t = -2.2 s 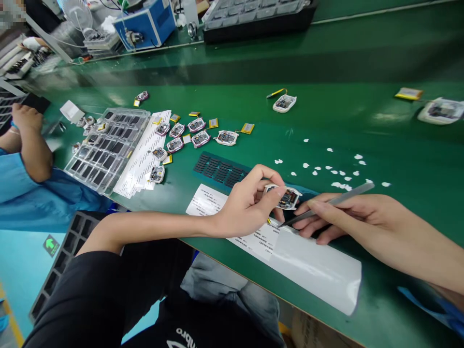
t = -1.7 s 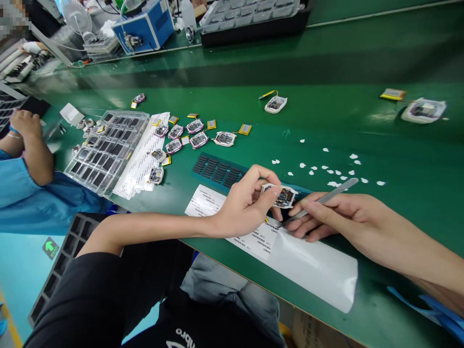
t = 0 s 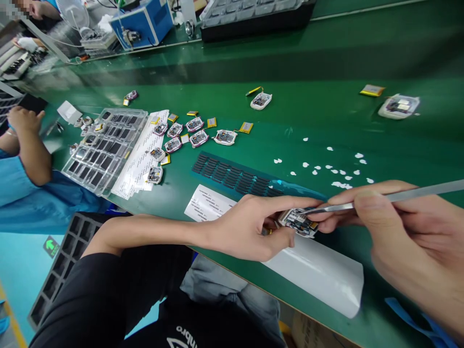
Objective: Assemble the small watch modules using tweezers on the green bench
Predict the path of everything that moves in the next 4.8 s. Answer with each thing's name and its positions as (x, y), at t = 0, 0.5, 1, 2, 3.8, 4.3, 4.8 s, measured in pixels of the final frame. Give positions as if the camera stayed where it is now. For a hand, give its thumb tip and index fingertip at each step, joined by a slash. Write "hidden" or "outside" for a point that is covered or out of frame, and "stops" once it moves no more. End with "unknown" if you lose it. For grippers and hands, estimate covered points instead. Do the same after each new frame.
metal tweezers: (384, 198) (386, 199) (383, 207) (355, 196) (365, 267) hidden hidden
white watch module with yellow battery: (299, 221) (298, 220) (265, 158) (275, 176) (271, 168) (257, 155) (274, 172)
left hand: (291, 235)/(324, 207) (295, 234)/(321, 207) (260, 156)/(272, 155) (276, 171)/(279, 173) (280, 171)/(265, 170) (256, 153)/(263, 172) (292, 177)/(264, 174)
right hand: (353, 191)/(325, 208) (354, 186)/(325, 213) (340, 205)/(315, 199) (319, 199)/(304, 203) (361, 257)/(322, 226) unknown

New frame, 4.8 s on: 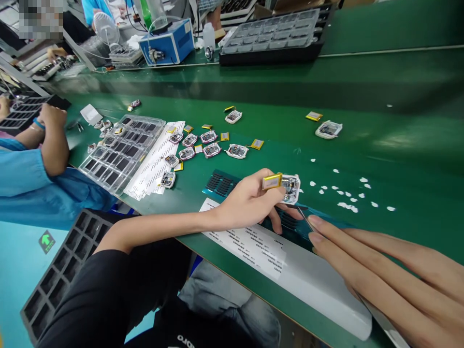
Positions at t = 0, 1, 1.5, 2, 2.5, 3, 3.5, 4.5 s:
metal tweezers: hidden (353, 278) (367, 272) (372, 270) (385, 280) (396, 289) (393, 283) (393, 292)
white watch module with yellow battery: (287, 188) (298, 199) (297, 193) (296, 187) (251, 113) (240, 110) stops
white watch module with yellow battery: (328, 130) (328, 130) (328, 130) (328, 130) (328, 130) (328, 130) (328, 130) (291, 122)
white watch module with yellow battery: (233, 116) (233, 116) (233, 116) (233, 116) (219, 111) (214, 108) hidden hidden
left hand: (305, 193)/(277, 188) (294, 205)/(281, 202) (296, 201)/(297, 186) (315, 202)/(292, 185) (250, 117)/(243, 119) (222, 112)/(219, 105) (233, 126)/(228, 119) (269, 127)/(283, 117)

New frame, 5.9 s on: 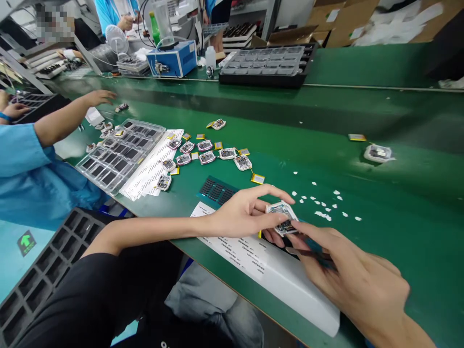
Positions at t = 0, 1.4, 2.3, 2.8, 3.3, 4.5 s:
metal tweezers: (308, 253) (317, 271) (305, 269) (322, 239) (295, 262) hidden
white watch module with yellow battery: (283, 217) (271, 231) (266, 225) (266, 221) (267, 220) (272, 223)
left hand: (299, 221)/(291, 208) (282, 247)/(283, 240) (276, 239)/(280, 236) (279, 235)/(279, 227) (279, 237)/(273, 222) (287, 235)/(276, 227)
right hand: (298, 231)/(291, 215) (305, 243)/(286, 232) (305, 249)/(293, 228) (318, 229)/(304, 202) (298, 246)/(288, 224) unknown

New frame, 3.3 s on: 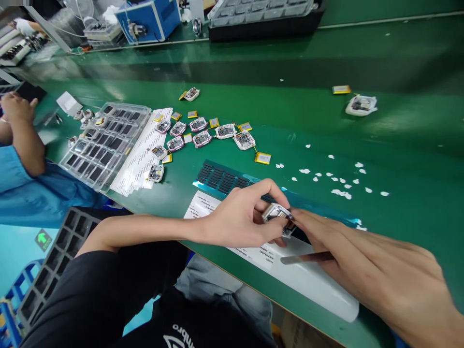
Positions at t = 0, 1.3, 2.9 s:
metal tweezers: (312, 257) hidden (358, 222)
white watch module with yellow battery: (279, 219) (284, 220) (291, 221)
left hand: (291, 227)/(283, 209) (301, 224)/(286, 214) (288, 236)/(314, 219)

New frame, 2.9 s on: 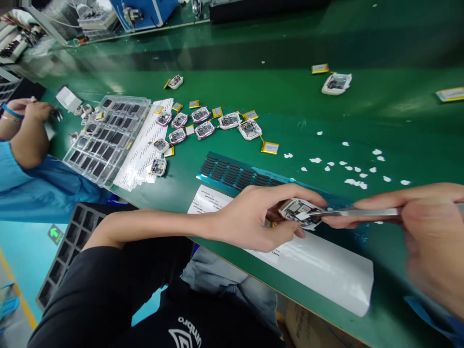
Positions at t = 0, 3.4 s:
metal tweezers: (377, 213) (389, 208)
white watch module with yellow battery: (301, 213) (286, 160)
left hand: (298, 229)/(327, 211) (289, 157)/(300, 152)
right hand: (387, 201)/(343, 223) (339, 200)/(319, 199)

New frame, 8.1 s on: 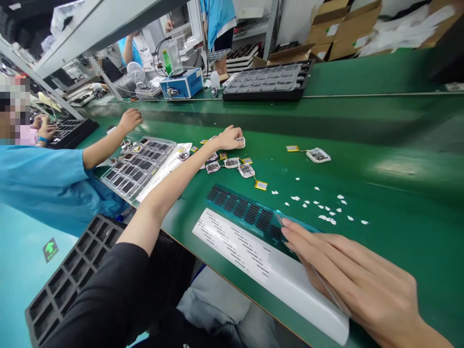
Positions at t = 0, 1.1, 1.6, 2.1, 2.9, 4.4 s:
metal tweezers: (315, 269) (323, 267) (328, 259) (330, 261) (302, 269) hidden
white watch module with yellow battery: (240, 141) (285, 230) (277, 230) (278, 232) (277, 232) (274, 216)
left hand: (239, 145)/(242, 140) (289, 229)/(307, 227) (293, 230)/(292, 230) (297, 236)/(291, 231) (283, 239)/(277, 225) (279, 214)/(270, 214)
right hand: (303, 240)/(291, 229) (303, 234)/(298, 229) (303, 231)/(294, 227) (317, 229)/(303, 215) (311, 274)/(304, 247) unknown

